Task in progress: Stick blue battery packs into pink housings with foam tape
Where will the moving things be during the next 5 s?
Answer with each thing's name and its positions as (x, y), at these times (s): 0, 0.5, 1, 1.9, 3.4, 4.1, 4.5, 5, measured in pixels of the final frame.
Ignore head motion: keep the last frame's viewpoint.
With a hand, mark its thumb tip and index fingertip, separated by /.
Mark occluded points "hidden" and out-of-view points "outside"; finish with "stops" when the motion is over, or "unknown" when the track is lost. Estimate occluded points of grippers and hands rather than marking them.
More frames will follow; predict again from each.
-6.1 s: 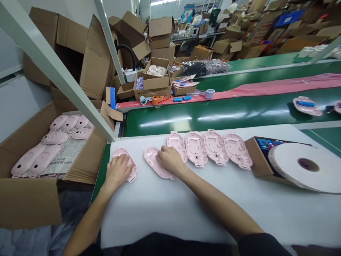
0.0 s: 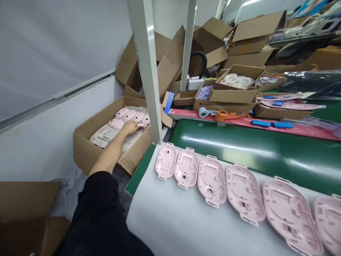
pink plastic housing: hidden (161, 188) outside outside outside outside stops
left hand: (140, 126)/(137, 123) (166, 166)/(161, 166) outside outside outside unknown

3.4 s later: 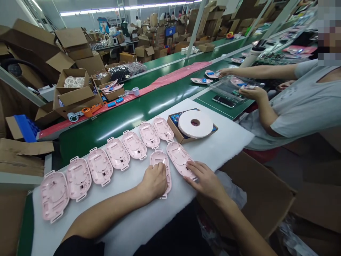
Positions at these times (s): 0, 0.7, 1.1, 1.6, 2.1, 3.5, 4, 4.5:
white foam tape roll: (196, 123) (195, 122) (178, 111) (137, 102) hidden (161, 110) (165, 114) (201, 157)
blue battery pack: hidden hidden hidden hidden hidden (192, 98) (187, 106) (274, 83)
left hand: (166, 180)/(163, 171) (191, 134)/(198, 125) (186, 127)/(188, 111) (149, 116)/(136, 99) unknown
right hand: (186, 176)/(184, 167) (199, 141)/(200, 138) (208, 143)/(204, 145) (176, 192)/(174, 196) (177, 123)/(174, 119) (190, 99)/(190, 92) (183, 112)/(181, 101) (268, 81)/(273, 78)

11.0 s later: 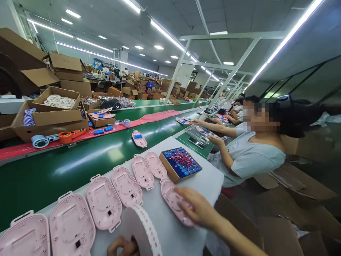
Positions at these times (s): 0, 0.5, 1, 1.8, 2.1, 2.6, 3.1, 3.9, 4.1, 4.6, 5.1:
pink plastic housing: (177, 202) (179, 201) (179, 201) (179, 201) (179, 201) (179, 201) (179, 201) (151, 175) (116, 152) (123, 149) (123, 149)
white foam tape roll: hidden hidden (142, 240) (144, 242) (144, 241) (141, 249) outside outside (155, 231) (149, 250) outside
blue battery pack: hidden hidden (174, 151) (183, 255) (175, 251) (182, 238) (172, 194) (142, 162) (111, 147) (120, 146) (120, 146)
right hand: (182, 193)/(174, 185) (171, 157)/(168, 153) (174, 152)/(174, 150) (181, 255)/(166, 228) outside/(161, 223) (186, 227)/(182, 200) (178, 196)/(168, 194) (143, 167)/(134, 163) (113, 150)/(108, 150) (145, 199)/(153, 217) outside

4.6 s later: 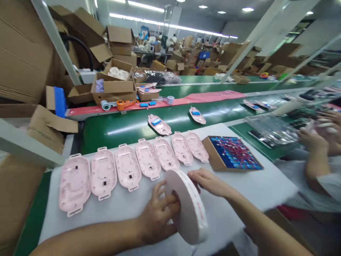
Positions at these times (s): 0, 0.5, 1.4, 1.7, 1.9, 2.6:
white foam tape roll: (184, 206) (179, 212) (180, 200) (180, 197) (182, 199) (183, 203)
blue battery pack: hidden hidden (231, 133) (234, 184) (233, 214) (220, 228)
right hand: (187, 170)/(190, 186) outside (231, 137)/(230, 131) (244, 180)/(232, 169) (232, 215)/(223, 198) (216, 238)/(200, 197)

